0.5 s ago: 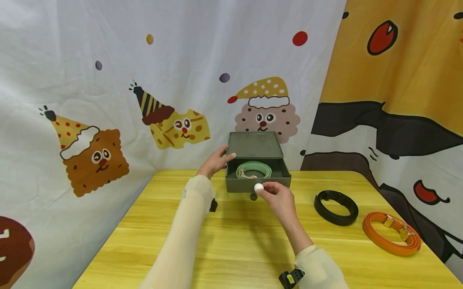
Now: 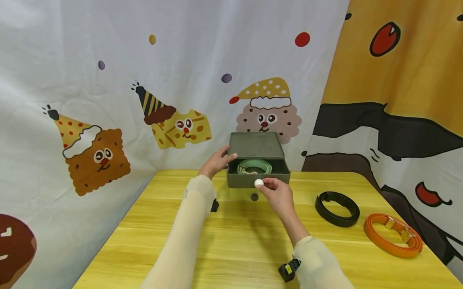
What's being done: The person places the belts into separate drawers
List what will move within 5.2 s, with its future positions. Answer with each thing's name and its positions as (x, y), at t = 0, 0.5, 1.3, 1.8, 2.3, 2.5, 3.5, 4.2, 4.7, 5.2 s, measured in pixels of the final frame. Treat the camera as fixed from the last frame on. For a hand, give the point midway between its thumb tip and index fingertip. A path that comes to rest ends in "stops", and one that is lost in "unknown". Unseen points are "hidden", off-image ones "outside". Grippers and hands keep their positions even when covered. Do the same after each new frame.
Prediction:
dark green drawer with white knob: (258, 177) (257, 175) (256, 171) (256, 169) (256, 167) stops
right hand: (261, 184) (259, 181) (257, 177) (258, 175) (258, 173) (258, 171) (258, 169) (260, 176) (260, 183) (256, 185)

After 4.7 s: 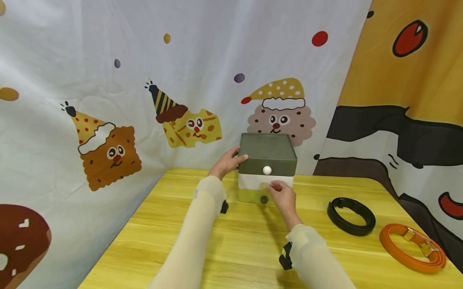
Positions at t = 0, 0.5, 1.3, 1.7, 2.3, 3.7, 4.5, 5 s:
white drawer with yellow knob: (264, 182) (265, 182) (266, 182) (266, 184) (266, 187) (269, 193) (268, 195) (268, 198)
right hand: (270, 186) (266, 187) (266, 187) (266, 189) (266, 193) (268, 205) (267, 210) (268, 214)

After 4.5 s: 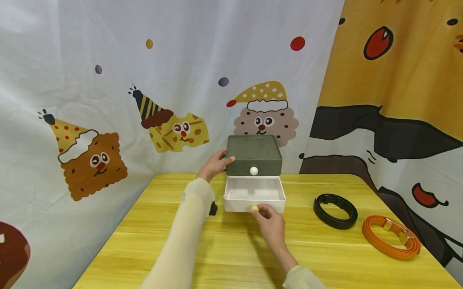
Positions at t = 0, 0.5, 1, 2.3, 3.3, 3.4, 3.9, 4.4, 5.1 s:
right hand: (255, 210) (255, 213) (256, 214) (280, 193) (299, 187) (300, 187) (307, 188) (316, 192) (333, 201)

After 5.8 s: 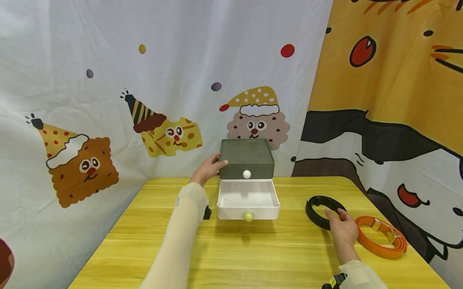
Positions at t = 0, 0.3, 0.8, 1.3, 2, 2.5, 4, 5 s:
coiled black belt: (326, 212) (326, 212) (326, 212) (326, 211) (324, 209) (324, 209) (316, 210) (312, 209)
right hand: (337, 211) (339, 212) (338, 218) (334, 219) (331, 218) (328, 219) (317, 221) (312, 221)

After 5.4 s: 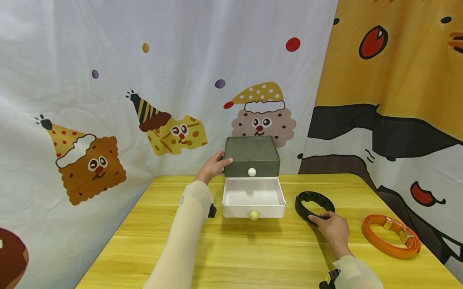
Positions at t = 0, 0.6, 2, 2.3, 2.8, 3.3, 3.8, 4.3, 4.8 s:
coiled black belt: (315, 208) (309, 200) (306, 186) (303, 184) (295, 185) (288, 188) (281, 190) (275, 191) (271, 192)
right hand: (318, 219) (314, 211) (314, 199) (311, 197) (304, 200) (300, 202) (293, 204) (287, 203) (282, 203)

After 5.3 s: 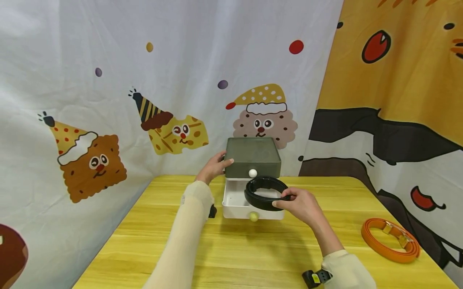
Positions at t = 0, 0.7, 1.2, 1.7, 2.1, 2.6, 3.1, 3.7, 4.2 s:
coiled black belt: (268, 193) (260, 193) (255, 194) (252, 195) stops
right hand: (279, 203) (271, 202) (266, 201) (264, 202) (262, 200) (260, 199) (263, 192) stops

